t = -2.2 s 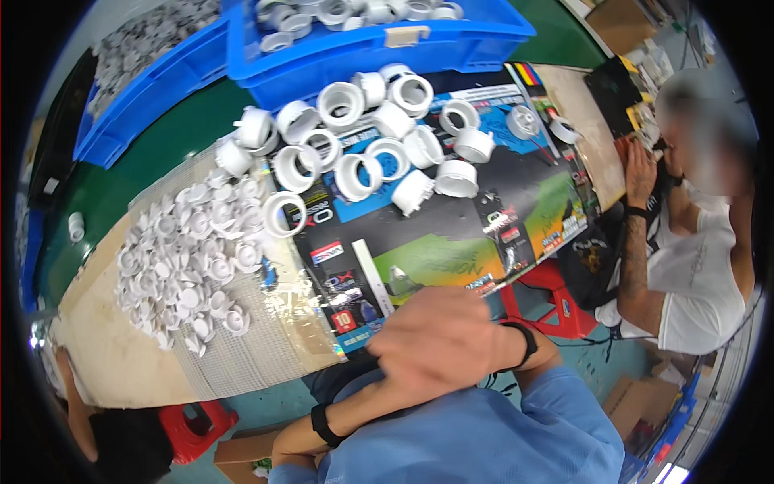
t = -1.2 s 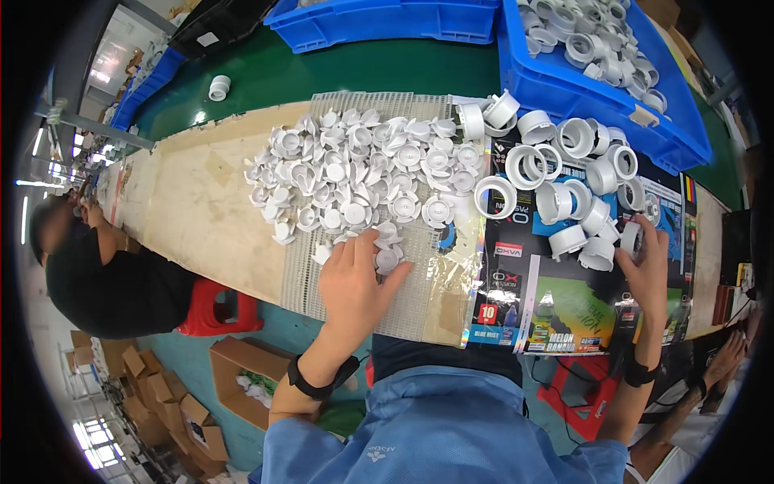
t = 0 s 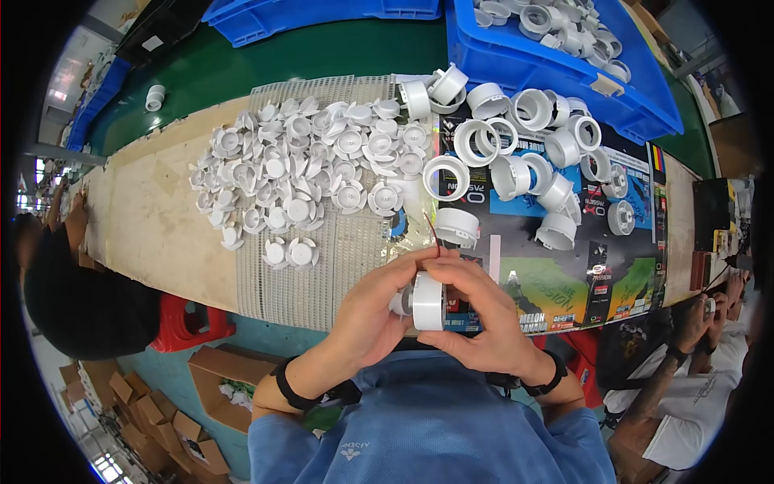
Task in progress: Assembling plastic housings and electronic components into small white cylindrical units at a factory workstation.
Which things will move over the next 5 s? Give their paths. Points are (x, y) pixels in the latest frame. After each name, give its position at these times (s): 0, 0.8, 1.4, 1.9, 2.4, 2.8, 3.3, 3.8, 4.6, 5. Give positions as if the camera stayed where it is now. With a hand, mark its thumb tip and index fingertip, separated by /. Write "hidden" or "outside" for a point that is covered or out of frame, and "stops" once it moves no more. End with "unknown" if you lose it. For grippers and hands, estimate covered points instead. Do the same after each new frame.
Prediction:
white motor housing with wire: (427, 301) (386, 330) (410, 302) (410, 330) (410, 350) (427, 310) (390, 282) (370, 87) (331, 56) (331, 56)
white plastic housing ring: (457, 226) (501, 236) (458, 323) (440, 334) (432, 348) (434, 290) (398, 257) (375, 60) (327, 44) (327, 44)
white plastic housing ring: (556, 231) (556, 231) (556, 231) (556, 231) (556, 231) (556, 231) (556, 231) (556, 231) (551, 232) (548, 250)
white plastic fan impeller: (399, 301) (391, 351) (431, 318) hidden hidden hidden hidden hidden hidden hidden
left hand: (405, 261)/(442, 252) (368, 322)/(391, 300) (413, 293)/(431, 286) (410, 317)/(423, 300) (403, 347)/(422, 315) (405, 291)/(432, 275) (359, 253)/(425, 257) (334, 67)/(377, 83) (375, 227)/(362, 201) (362, 227)/(352, 219)
right hand: (423, 337)/(431, 270) (496, 247)/(513, 213) (445, 355)/(470, 319) (432, 372)/(452, 307) (428, 391)/(434, 323) (443, 342)/(466, 274) (400, 298)/(423, 239) (543, 261)/(575, 225) (551, 249)/(567, 207) (532, 268)/(565, 228)

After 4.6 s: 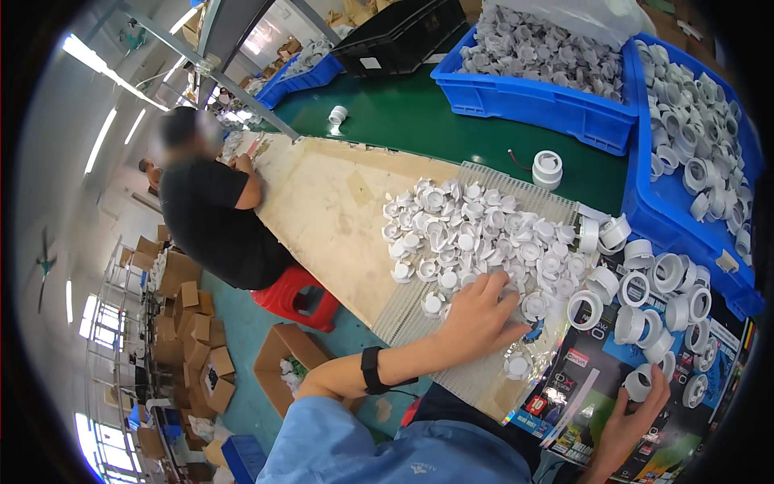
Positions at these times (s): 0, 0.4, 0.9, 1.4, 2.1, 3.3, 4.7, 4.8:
white motor housing with wire: (695, 390) (695, 390) (695, 390) (695, 390) (621, 425) (529, 429) (514, 402) (515, 404)
white plastic housing ring: (639, 384) (627, 398) (572, 385) (601, 356) (601, 356) (601, 356) (541, 418) (541, 418)
white plastic fan impeller: hidden hidden (503, 363) (520, 384) (542, 406) (521, 418) hidden hidden
left hand: (516, 322)/(517, 298) (508, 318)/(505, 309) (512, 373)/(513, 355) (532, 391)/(528, 393) (553, 386)/(554, 411) (544, 389)/(564, 403) (529, 393)/(546, 381) (529, 396)/(546, 382)
right hand: (630, 398)/(659, 366) (608, 407)/(648, 383) (549, 402)/(587, 368) (652, 397)/(685, 383) (601, 433)/(640, 417) (516, 453)/(559, 407) (521, 438)/(570, 392) (520, 438)/(568, 391)

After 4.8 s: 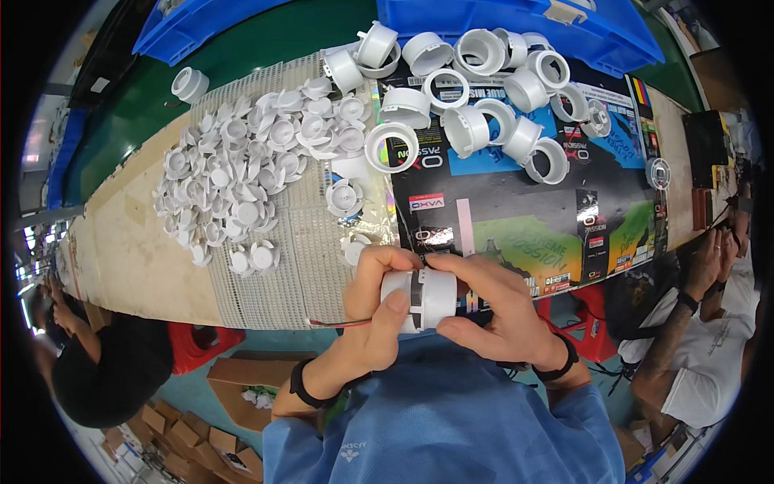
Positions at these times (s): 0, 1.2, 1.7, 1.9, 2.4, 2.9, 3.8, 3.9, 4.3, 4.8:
white motor housing with wire: (398, 299) (397, 276) (388, 201) (250, 41) (189, 73) stops
white motor housing with wire: (658, 174) (658, 174) (658, 174) (658, 174) (634, 184) (428, 303) (378, 304) (370, 299) (345, 299) (383, 262)
white plastic housing ring: (438, 298) (422, 259) (401, 167) (268, 28) (181, 68) stops
white plastic housing ring: (392, 148) (392, 148) (392, 148) (392, 148) (392, 148) (392, 148) (392, 148) (392, 148) (398, 217) (407, 297)
white plastic fan impeller: (354, 248) (354, 248) (354, 248) (354, 248) (362, 257) (382, 288) (352, 312) (348, 315) (333, 326) (393, 289)
left hand: (395, 290)/(408, 257) (356, 241)/(411, 246) (304, 143)/(377, 153) (212, 35)/(259, 45) (372, 268)/(367, 235) (374, 253)/(402, 268) (399, 343)/(403, 273) (380, 326)/(371, 278) (298, 285)/(356, 244) (352, 264)/(397, 220)
right hand: (434, 333)/(441, 251) (419, 326)/(437, 246) (501, 269)/(531, 218) (617, 184)/(635, 166) (626, 193)/(647, 163) (426, 345)/(433, 263) (398, 331)/(389, 254) (395, 285)/(390, 226) (426, 244)/(440, 227) (418, 303)/(426, 247)

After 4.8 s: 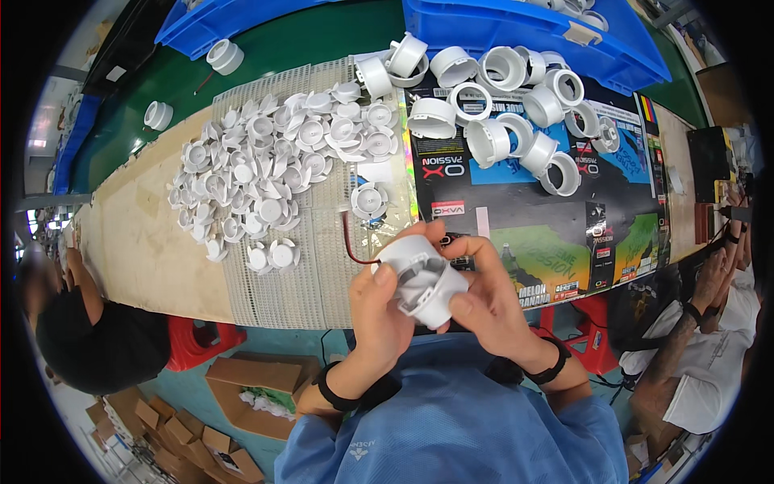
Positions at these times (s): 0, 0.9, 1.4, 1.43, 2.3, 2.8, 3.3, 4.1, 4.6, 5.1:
white motor housing with wire: (408, 263) (398, 298) (408, 314) (408, 314) (423, 328) (424, 276) (430, 318) (293, 107) (225, 54) (225, 54)
white plastic housing ring: (433, 295) (438, 296) (452, 312) (452, 312) (459, 321) (451, 260) (445, 301) (308, 77) (218, 46) (218, 46)
left hand: (380, 262)/(420, 223) (393, 293)/(411, 262) (405, 319)/(426, 271) (404, 319)/(425, 273) (428, 329)/(441, 282) (391, 236)/(430, 237) (399, 279)/(439, 277) (273, 72)/(312, 69) (322, 233)/(313, 192) (370, 214)/(379, 185)
right hand: (440, 302)/(448, 250) (437, 335)/(441, 264) (447, 354)/(450, 277) (448, 355)/(451, 277) (454, 365)/(453, 284) (442, 311)/(480, 236) (437, 337)/(460, 277) (618, 192)/(636, 170) (673, 177)/(681, 165) (569, 286)/(595, 216)

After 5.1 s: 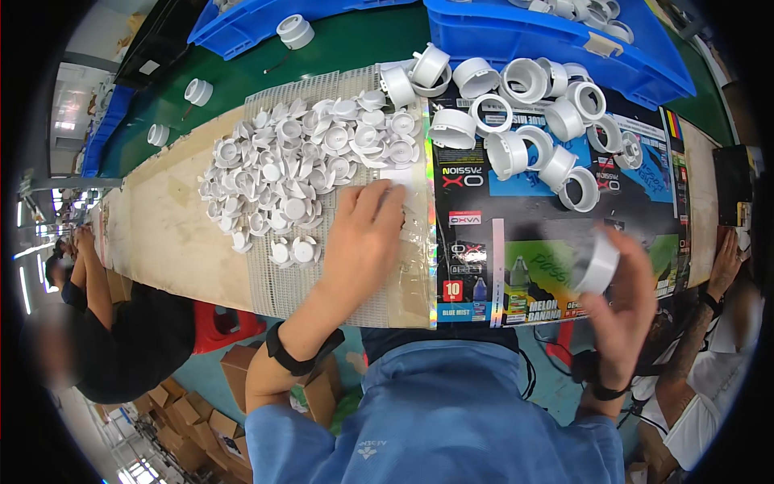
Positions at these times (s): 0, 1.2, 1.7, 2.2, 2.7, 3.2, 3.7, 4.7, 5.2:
white motor housing with wire: (595, 263) (424, 316) (398, 309) (424, 291) (418, 309) (415, 335) (411, 292) (311, 28) (311, 28)
white plastic housing ring: (452, 128) (452, 128) (451, 162) (450, 298) (453, 310) (440, 329) (429, 268) (328, 23) (328, 23)
left hand: (392, 218)/(402, 191) (397, 269)/(449, 260) (387, 309)/(398, 297) (411, 276)/(433, 263) (416, 294)/(431, 275) (419, 322)/(434, 292) (393, 245)/(444, 260) (395, 254)/(404, 214) (405, 257)/(414, 215)
right hand: (578, 304)/(610, 235) (424, 356)/(416, 287) (455, 187)/(477, 175) (448, 330)/(470, 280) (449, 345)/(461, 281) (430, 376)/(442, 300) (439, 329)/(467, 260) (475, 301)/(481, 280) (477, 298)/(483, 278)

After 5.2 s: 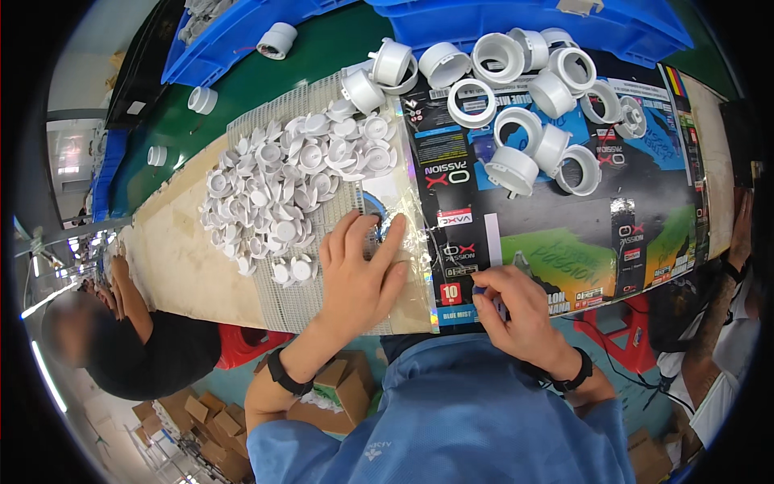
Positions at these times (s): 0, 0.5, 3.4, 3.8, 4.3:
white motor housing with wire: hidden hidden (681, 129) (672, 167) (424, 335)
white plastic fan impeller: (302, 267) (302, 267) (302, 267) (306, 269) (352, 297)
left hand: (399, 264)/(401, 220) (357, 458)/(442, 427) (297, 365)/(284, 348) (318, 280)/(298, 260) (346, 288)/(373, 282)
right hand: (477, 300)/(479, 279) (510, 348)/(504, 323) (680, 145)/(687, 132) (665, 166)/(679, 137) (428, 371)/(424, 290)

